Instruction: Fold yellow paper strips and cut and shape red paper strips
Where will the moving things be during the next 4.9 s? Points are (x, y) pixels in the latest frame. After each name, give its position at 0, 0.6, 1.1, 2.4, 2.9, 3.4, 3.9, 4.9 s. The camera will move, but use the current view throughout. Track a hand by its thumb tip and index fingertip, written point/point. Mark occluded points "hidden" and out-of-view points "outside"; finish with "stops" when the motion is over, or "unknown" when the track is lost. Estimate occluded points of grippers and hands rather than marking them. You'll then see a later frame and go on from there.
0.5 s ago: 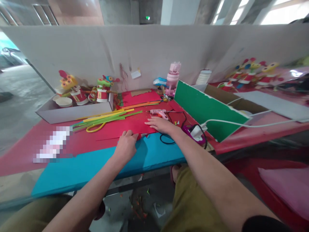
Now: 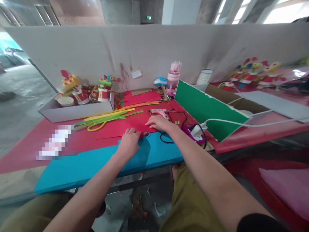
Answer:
small cutter with teal handle: (144, 134) (143, 134) hidden (75, 123) stops
red paper strip: hidden hidden hidden hidden (125, 125) (112, 101) (100, 101) (127, 95)
red paper strip: (131, 128) (132, 128) (115, 127) (115, 127) (116, 126) (118, 127) (116, 125) (182, 63)
left hand: (136, 139)/(140, 135) (130, 140)/(136, 135) (84, 116)/(90, 109) (116, 137)/(121, 130) (112, 129)/(114, 132) (94, 117)/(97, 120) (88, 115)/(90, 117) (114, 107)/(117, 106)
right hand: (149, 128)/(145, 126) (149, 128)/(145, 126) (128, 136)/(130, 120) (129, 138)/(130, 121) (136, 127)/(136, 117) (139, 131)/(138, 117) (144, 124)/(138, 124) (180, 93)/(181, 92)

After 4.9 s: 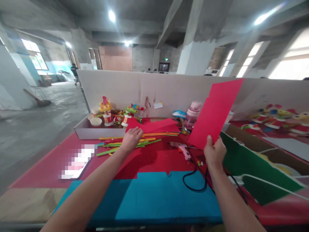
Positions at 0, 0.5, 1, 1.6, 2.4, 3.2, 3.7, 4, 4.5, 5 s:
red paper strip: (152, 126) (162, 131) (163, 127) (158, 128) stops
red paper strip: (216, 114) (208, 111) (203, 109) (169, 127) (142, 163) (140, 164) (143, 163) stops
left hand: (139, 135)/(142, 134) (149, 136)/(150, 136) (147, 122)/(147, 122) (145, 139)/(143, 140) (128, 170)/(134, 164) (124, 167)/(123, 169) (125, 168)/(121, 172) (126, 161)/(120, 165) (124, 160)/(122, 161) (124, 159)/(122, 159)
right hand: (209, 136)/(208, 134) (205, 135)/(202, 132) (204, 135)/(200, 132) (186, 147)/(178, 138) (164, 166)/(153, 160) (162, 162)/(165, 167) (164, 164)/(169, 168) (164, 161)/(167, 162) (164, 158)/(166, 157) (164, 157)/(166, 156)

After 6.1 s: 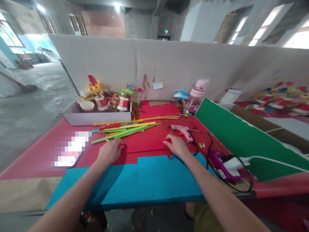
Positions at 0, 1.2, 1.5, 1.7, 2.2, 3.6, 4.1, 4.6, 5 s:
left hand: (122, 144)/(120, 145) (124, 147)/(137, 144) (124, 147)/(137, 145) (124, 147)/(137, 145) (125, 148)/(137, 145) (139, 160)/(144, 149) stops
right hand: (164, 141)/(166, 141) (167, 142)/(169, 140) (167, 143)/(170, 142) (167, 143)/(171, 143) (167, 144)/(171, 143) (168, 142)/(170, 139) (170, 137)/(167, 133) (143, 167)/(145, 150) (152, 165)/(153, 150)

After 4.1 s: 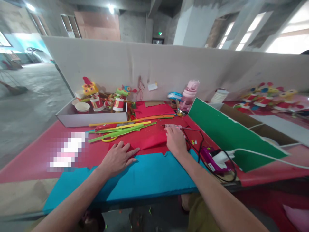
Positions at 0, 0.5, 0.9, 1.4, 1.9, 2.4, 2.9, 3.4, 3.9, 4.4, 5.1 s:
red paper strip: (144, 142) (143, 143) (143, 144) (143, 145) (140, 143) (140, 145) (140, 144) stops
left hand: (137, 159)/(140, 148) (136, 159)/(140, 148) (137, 159)/(140, 148) (136, 159)/(140, 148) (137, 160)/(138, 150) (127, 168)/(127, 150) (112, 164)/(109, 151) (131, 163)/(125, 147) (131, 163)/(125, 147) (123, 165)/(117, 148) (116, 166)/(114, 150)
right hand: (165, 136)/(162, 132) (139, 165)/(141, 149) (148, 162)/(148, 149) (159, 155)/(161, 147) (138, 131)/(135, 126) (122, 143)/(127, 131) (119, 147)/(129, 130) (128, 142)/(130, 132) (145, 138)/(145, 129) (153, 137)/(151, 129) (110, 171)/(115, 152)

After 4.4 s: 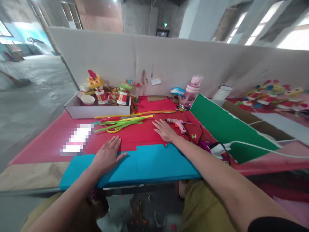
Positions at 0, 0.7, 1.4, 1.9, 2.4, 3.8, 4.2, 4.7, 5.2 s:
small cutter with teal handle: (98, 123) (98, 123) (98, 123) (98, 123) hidden (110, 136) (111, 136) (111, 138) (112, 143)
red paper strip: (140, 135) (141, 134) (141, 135) (145, 135) (148, 136) stops
left hand: (127, 153)/(121, 139) (121, 154)/(118, 140) (125, 154)/(118, 139) (128, 150)/(124, 137) (114, 119)/(118, 117) (100, 140)/(105, 136) (100, 140)/(105, 135) (102, 143)/(108, 136) (104, 147)/(112, 140)
right hand: (155, 130)/(153, 123) (116, 157)/(119, 141) (161, 150)/(160, 138) (131, 142)/(134, 131) (128, 146)/(131, 132) unknown

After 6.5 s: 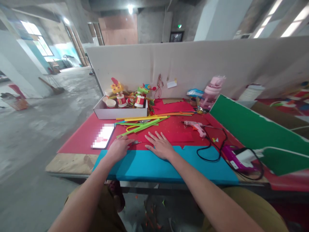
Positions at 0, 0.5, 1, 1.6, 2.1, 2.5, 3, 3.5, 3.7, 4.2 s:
red paper strip: hidden hidden (163, 137) (157, 137) (156, 139) (157, 140) (157, 140) (157, 140) (158, 139) hidden

